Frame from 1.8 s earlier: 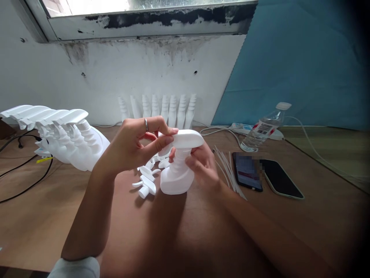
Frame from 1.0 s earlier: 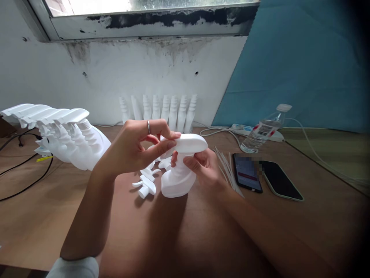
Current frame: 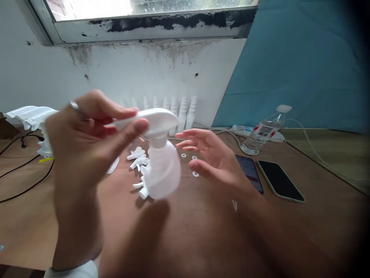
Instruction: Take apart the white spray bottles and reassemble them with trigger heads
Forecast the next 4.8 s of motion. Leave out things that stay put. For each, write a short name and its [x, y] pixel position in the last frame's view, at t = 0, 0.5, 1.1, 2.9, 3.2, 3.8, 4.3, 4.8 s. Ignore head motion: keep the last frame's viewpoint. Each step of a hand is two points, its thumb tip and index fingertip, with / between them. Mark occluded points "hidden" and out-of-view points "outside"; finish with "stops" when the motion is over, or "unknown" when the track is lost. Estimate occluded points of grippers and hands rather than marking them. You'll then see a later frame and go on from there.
white spray bottle with trigger head: [161, 154] [221, 159] [203, 170] [115, 144] [112, 144] stops
white trigger head: [142, 189] [142, 189] [142, 189] [142, 189] [142, 189] [142, 189] [142, 189] [151, 188]
left hand: [144, 130]/[138, 120] [160, 108]/[164, 111] [203, 153]/[198, 137] [111, 118]/[106, 119] [104, 120]/[93, 115] [108, 116]/[98, 113] [103, 113]/[97, 110] [144, 199]/[157, 193]
right hand: [188, 164]/[185, 137] [212, 132]/[224, 134] [184, 162]/[196, 156] [298, 116]/[279, 127] [288, 117]/[270, 130] [275, 120]/[261, 136] [238, 131]/[236, 144] [202, 177]/[193, 174]

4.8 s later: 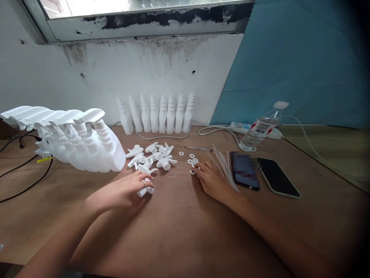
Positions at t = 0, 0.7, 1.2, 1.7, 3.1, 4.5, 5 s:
white trigger head: [145, 186] [184, 198] [179, 195] [177, 197] [175, 223] [175, 217] [172, 212]
small white washer: [193, 171] [187, 180] [183, 185] [182, 184] [175, 217] hidden hidden
left hand: [139, 198]/[153, 191] [186, 217]/[193, 197] [181, 203]/[184, 190] [181, 202]/[183, 190] [176, 209]/[176, 197] [175, 203]/[173, 194] [176, 203]/[174, 194]
right hand: [198, 174]/[189, 172] [188, 179]/[190, 182] [186, 183]/[182, 185] [188, 185]/[181, 182] [180, 214]/[177, 207] [182, 154]/[182, 149] [178, 136]/[182, 132]

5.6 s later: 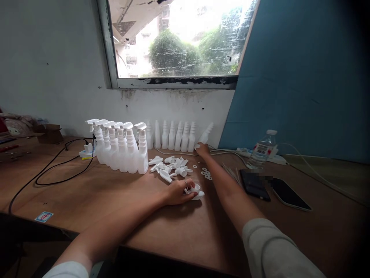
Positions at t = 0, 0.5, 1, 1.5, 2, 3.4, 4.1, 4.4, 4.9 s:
white trigger head: [197, 192] [201, 203] [201, 201] [202, 201] [201, 201] [202, 201] [202, 201] [201, 202] [201, 194]
white plastic bottle body: [204, 137] [213, 145] [215, 161] [211, 173] stops
thin translucent dip tube: hidden hidden hidden hidden [239, 191] [221, 168] [216, 162] [212, 164] [202, 182]
left hand: [196, 195]/[194, 190] [201, 208]/[201, 197] [202, 207]/[200, 194] [202, 207]/[201, 194] [201, 206]/[200, 195] [202, 207]/[201, 196] [202, 207]/[202, 196] [201, 206]/[202, 197] [201, 202]/[200, 191]
right hand: [196, 147]/[198, 145] [214, 156]/[222, 147] [216, 175]/[216, 166] [209, 186]/[206, 175] [230, 182]/[232, 183] [221, 181]/[216, 182] [203, 192]/[206, 194] [200, 193]/[204, 196] [208, 186]/[207, 190]

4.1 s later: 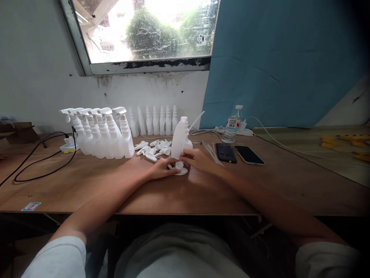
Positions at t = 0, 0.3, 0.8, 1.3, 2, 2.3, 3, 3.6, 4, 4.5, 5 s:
white trigger head: [180, 168] [180, 169] [179, 162] [196, 92] [274, 41] [292, 34] [209, 75] [174, 109] [172, 110] [172, 113] [171, 113]
white plastic bottle body: [181, 139] [181, 139] [181, 139] [181, 139] [184, 144] [182, 148] [183, 151] [175, 148] [172, 148] stops
thin translucent dip tube: [188, 133] [186, 136] [179, 152] [194, 142] [216, 95] [219, 96] [193, 114] hidden hidden hidden hidden
left hand: [180, 172]/[181, 165] [179, 172]/[182, 166] [179, 168]/[179, 161] [175, 110]/[178, 94] [190, 131]/[187, 124] [187, 136]/[192, 128] [189, 137]/[196, 129] [172, 137]/[172, 138] [162, 109]/[160, 102] [168, 112]/[171, 109] [167, 113]/[169, 111]
right hand: [179, 159]/[183, 162] [178, 161]/[181, 164] [182, 153]/[184, 158] [195, 107]/[192, 113] [243, 60]/[242, 69] [254, 56]/[252, 67] [196, 93]/[200, 91] [176, 122]/[172, 121] [172, 123]/[168, 122] [174, 119]/[166, 122] [170, 121]/[167, 123]

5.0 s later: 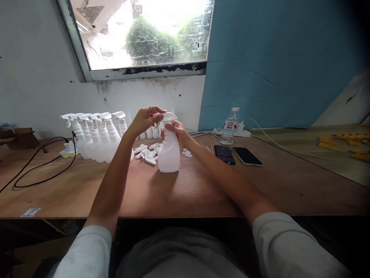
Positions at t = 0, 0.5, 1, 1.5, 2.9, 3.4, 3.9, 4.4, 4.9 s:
white trigger head: [168, 117] [167, 118] [166, 118] [167, 118] hidden [45, 127] [48, 125] stops
white plastic bottle body: [169, 151] [168, 152] [168, 152] [168, 152] hidden [66, 157] [70, 154] [70, 155] [72, 156]
right hand: [167, 125]/[165, 127] [163, 126]/[163, 127] [167, 125]/[163, 129] [161, 127]/[162, 128] [161, 154]/[154, 145] [172, 166]/[167, 158] [171, 171]/[166, 164] [171, 171]/[166, 164] [171, 146]/[171, 147]

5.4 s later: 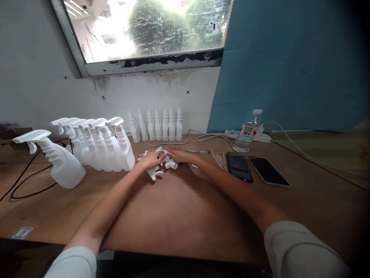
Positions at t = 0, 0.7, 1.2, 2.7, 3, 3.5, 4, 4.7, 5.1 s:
pair of white plastic bottle bodies: [139, 127] [139, 127] [138, 125] [144, 125] [146, 124] [145, 127] [145, 130] [144, 132] [143, 133]
pair of white plastic bottle bodies: [176, 126] [176, 126] [177, 124] [176, 123] [175, 121] [173, 125] [174, 129] [175, 133] [175, 134]
white plastic bottle body: [165, 126] [165, 126] [165, 126] [165, 126] [166, 128] [158, 148] stops
left hand: [166, 155]/[164, 153] [156, 129]/[150, 126] [150, 117]/[141, 117] [151, 121]/[147, 120] [153, 119]/[148, 117] [152, 122]/[147, 121] [153, 126]/[148, 124] [155, 129]/[147, 129] [154, 132]/[143, 124]
right hand: [166, 155]/[163, 152] [179, 133]/[183, 128] [174, 119]/[179, 115] [171, 123]/[173, 119] [170, 122]/[173, 116] [168, 126]/[171, 120] [169, 130]/[172, 123] [168, 135]/[174, 127] [169, 134]/[174, 126]

